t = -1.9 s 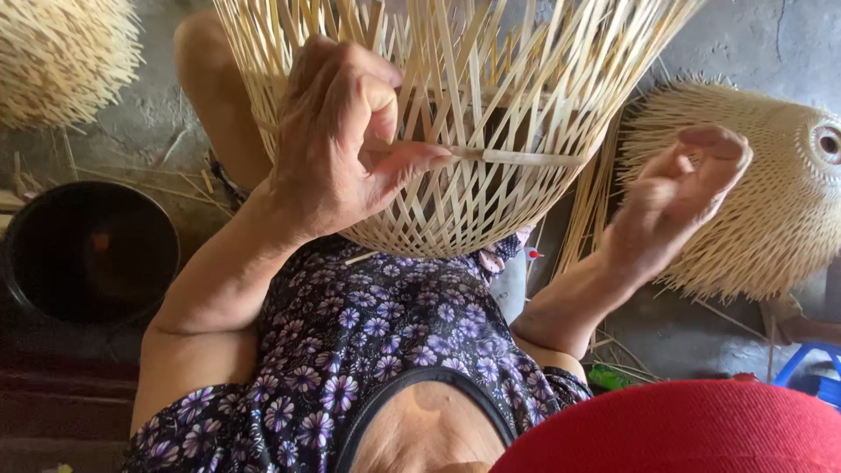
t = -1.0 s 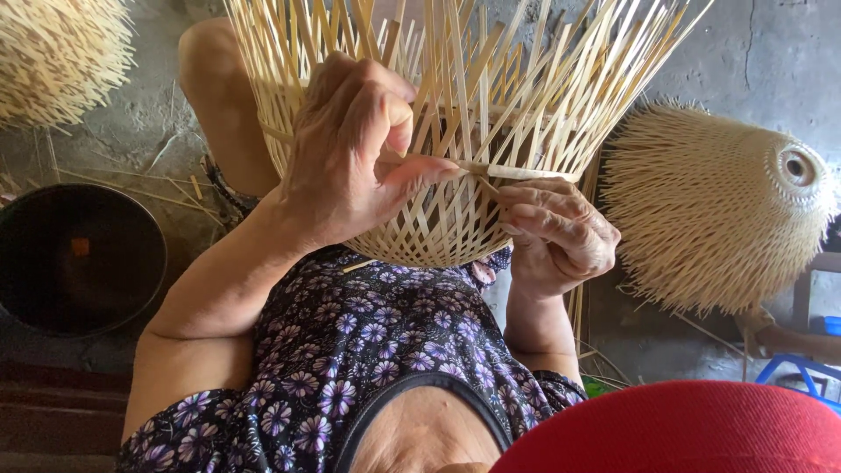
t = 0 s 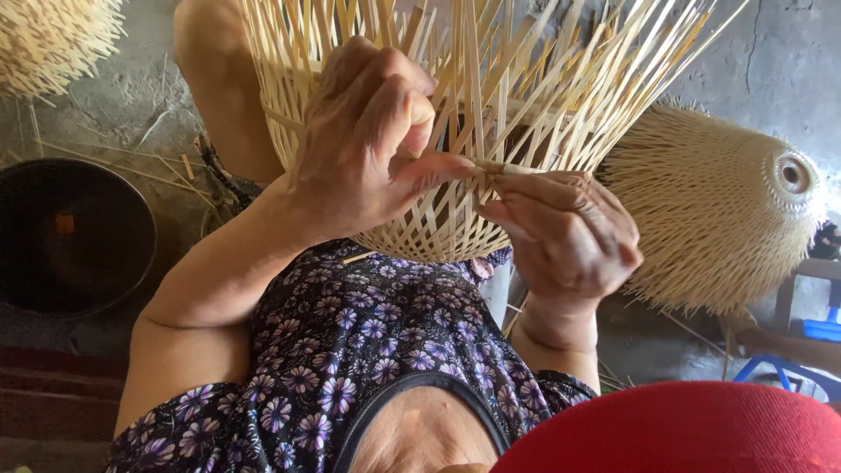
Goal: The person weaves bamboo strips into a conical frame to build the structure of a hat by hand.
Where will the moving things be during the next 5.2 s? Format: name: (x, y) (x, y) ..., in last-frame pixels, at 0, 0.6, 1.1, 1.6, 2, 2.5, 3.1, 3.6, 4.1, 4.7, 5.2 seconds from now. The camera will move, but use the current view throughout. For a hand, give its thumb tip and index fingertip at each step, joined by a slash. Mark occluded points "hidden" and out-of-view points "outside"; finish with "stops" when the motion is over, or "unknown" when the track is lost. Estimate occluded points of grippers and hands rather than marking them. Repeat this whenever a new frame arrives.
woven bamboo hat frame with a band: (436, 129) (445, 119) (426, 91) (440, 140) (462, 141) (461, 139) (451, 138) (446, 138) (444, 137) (434, 128) (439, 132)
left hand: (469, 180)/(411, 140) (478, 173)/(419, 123) (405, 160)/(323, 119) (456, 186)/(404, 143) (453, 183)/(404, 137) (450, 185)/(399, 139) (450, 174)/(408, 131) (455, 173)/(409, 127) (467, 260)/(476, 235) (449, 246)/(447, 202) (447, 235)/(438, 191)
right hand: (476, 198)/(508, 196) (494, 191)/(518, 192) (537, 214)/(554, 213) (585, 150)/(603, 142) (579, 117)/(599, 96) (552, 104)/(583, 109) (539, 105)/(557, 90) (523, 106)/(557, 80) (527, 122)/(541, 91) (513, 104)/(540, 80) (522, 133)/(520, 88)

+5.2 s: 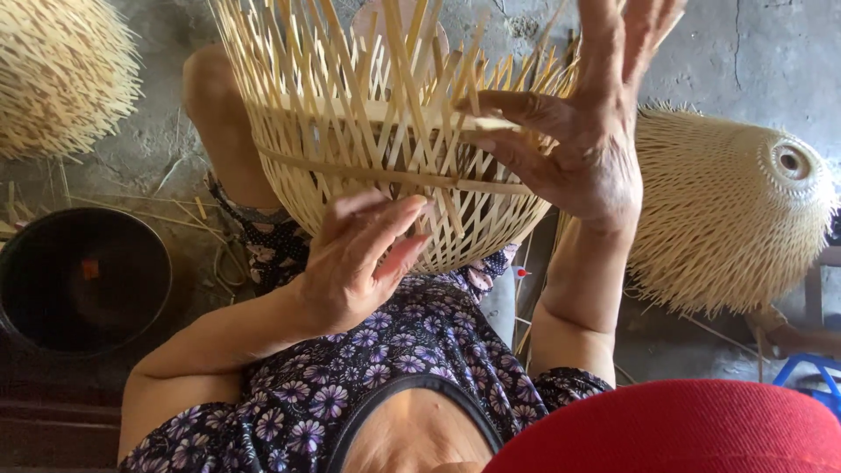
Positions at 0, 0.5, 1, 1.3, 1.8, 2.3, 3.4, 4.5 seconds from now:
left hand: (431, 240)/(407, 196) (417, 243)/(405, 186) (415, 241)/(411, 185) (401, 219)/(401, 199) (405, 167)/(398, 159) (429, 129)/(415, 115) (434, 127)/(427, 113) (439, 136)/(423, 120)
right hand: (489, 138)/(482, 97) (463, 125)/(468, 89) (465, 127)/(488, 100) (452, 132)/(472, 108) (506, 117)/(591, 44) (446, 124)/(470, 108) (480, 129)/(495, 123) (484, 140)/(500, 131)

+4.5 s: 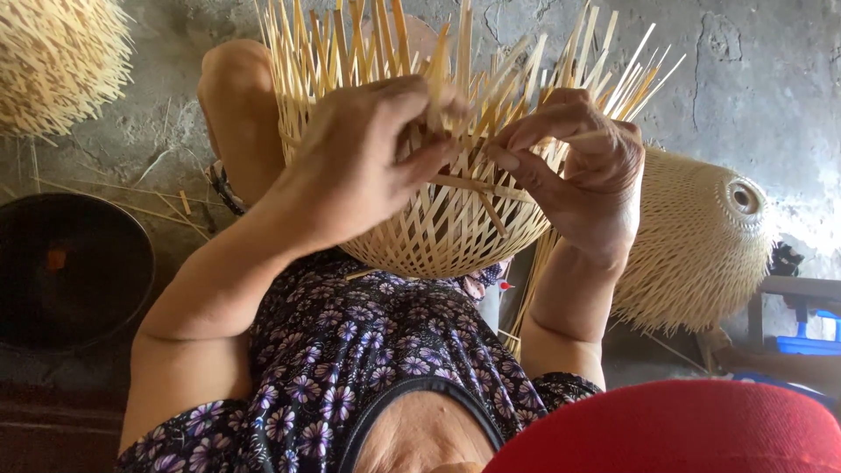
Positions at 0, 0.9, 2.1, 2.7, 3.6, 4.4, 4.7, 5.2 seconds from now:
left hand: (457, 145)/(445, 128) (468, 144)/(445, 133) (477, 151)/(463, 140) (473, 154)/(461, 105) (480, 165)/(466, 160) (481, 156)/(471, 153) (481, 149)/(468, 143) (475, 154)/(473, 143)
right hand: (500, 153)/(517, 146) (494, 135)/(504, 117) (513, 142)/(530, 98) (515, 174)/(528, 170) (491, 120)/(505, 97) (491, 134)/(493, 109) (546, 119)/(562, 106) (512, 125)/(538, 89)

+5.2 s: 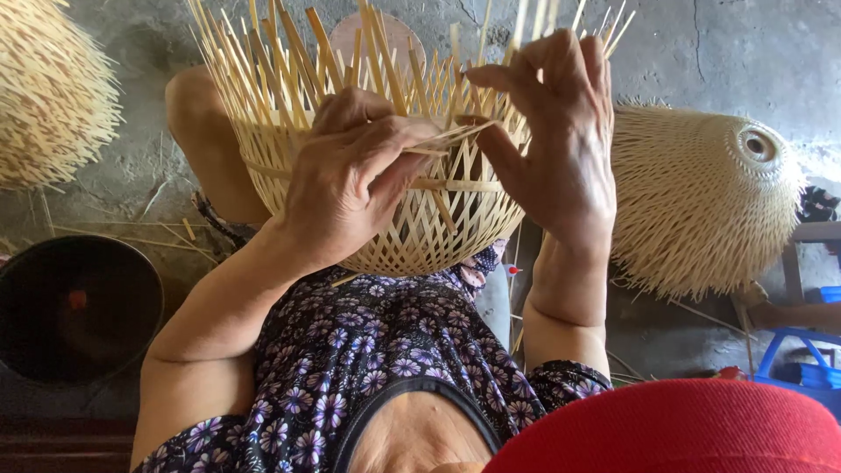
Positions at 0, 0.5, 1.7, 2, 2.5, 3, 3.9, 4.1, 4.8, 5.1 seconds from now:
woven bamboo hat frame with a band: (394, 151) (397, 154) (393, 157) (393, 158) (389, 159) (375, 158) (406, 154) (386, 158) (401, 155) (394, 154)
left hand: (435, 152)/(427, 141) (436, 155)/(422, 147) (433, 155)/(418, 147) (433, 154)/(407, 136) (410, 146)/(384, 144) (408, 137)/(392, 115) (210, 139)/(200, 87) (210, 137)/(195, 86) (420, 147)/(401, 138) (441, 150)/(416, 118)
right hand: (469, 116)/(487, 75) (439, 130)/(441, 107) (436, 132)/(460, 115) (433, 135)/(448, 118) (422, 130)/(438, 110) (403, 145)/(416, 123) (581, 131)/(568, 95) (549, 121)/(554, 87) (488, 154)/(500, 125) (441, 148)/(457, 114)

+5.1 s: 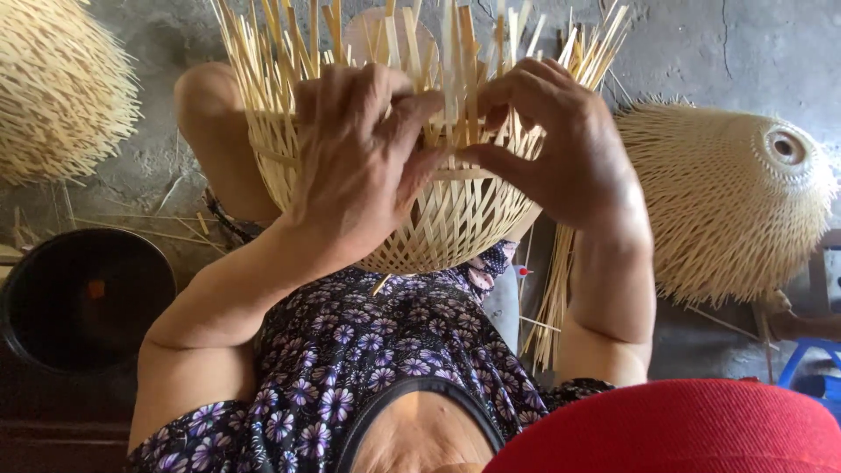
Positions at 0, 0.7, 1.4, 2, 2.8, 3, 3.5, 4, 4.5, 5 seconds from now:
woven bamboo hat frame with a band: (405, 147) (405, 150) (403, 152) (404, 150) (413, 152) (413, 151) (404, 152) (399, 151) (388, 159) (388, 159)
left hand: (453, 144)/(428, 110) (458, 159)/(445, 151) (484, 130)/(480, 100) (483, 148)/(491, 130) (464, 150)/(451, 116) (457, 155)/(438, 147) (445, 151)/(423, 149) (420, 137)/(406, 107) (408, 470)/(451, 467) (384, 212)/(364, 221)
right hand: (452, 141)/(469, 107) (463, 126)/(483, 123) (520, 138)/(524, 152) (471, 98)/(478, 70) (466, 148)/(487, 122) (474, 134)/(490, 111) (456, 136)/(472, 112) (444, 130)/(459, 101) (565, 176)/(598, 117) (440, 162)/(456, 130)

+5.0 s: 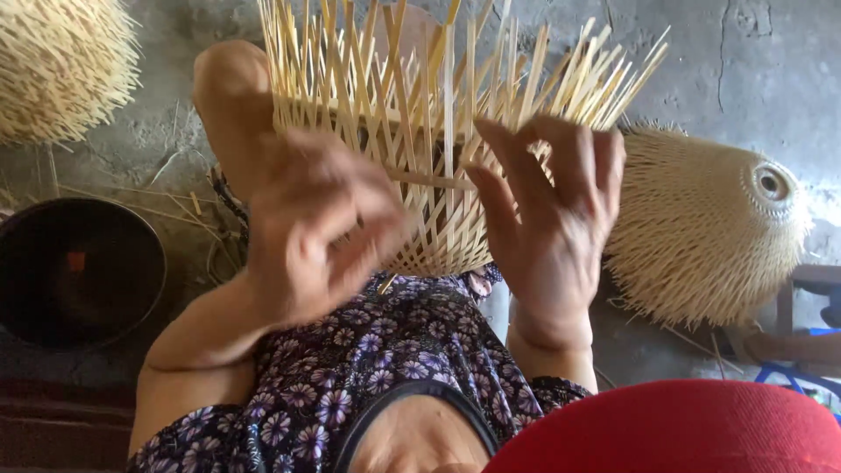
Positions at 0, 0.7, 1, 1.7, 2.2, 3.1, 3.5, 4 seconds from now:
woven bamboo hat frame with a band: (431, 152) (437, 149) (437, 150) (437, 150) (433, 150) (421, 155) (459, 171) (472, 191)
left hand: (411, 209)/(389, 217) (438, 142)/(420, 127) (452, 131)/(452, 103) (472, 165)/(449, 162) (484, 132)/(458, 119) (405, 154)/(393, 153) (448, 195)/(439, 190) (465, 219)/(459, 213)
right hand: (465, 164)/(487, 134) (440, 154)/(469, 122) (474, 164)/(489, 154) (490, 117)/(521, 72) (507, 130)/(520, 126) (529, 193)/(571, 136) (559, 246)/(603, 195) (570, 266)/(616, 211)

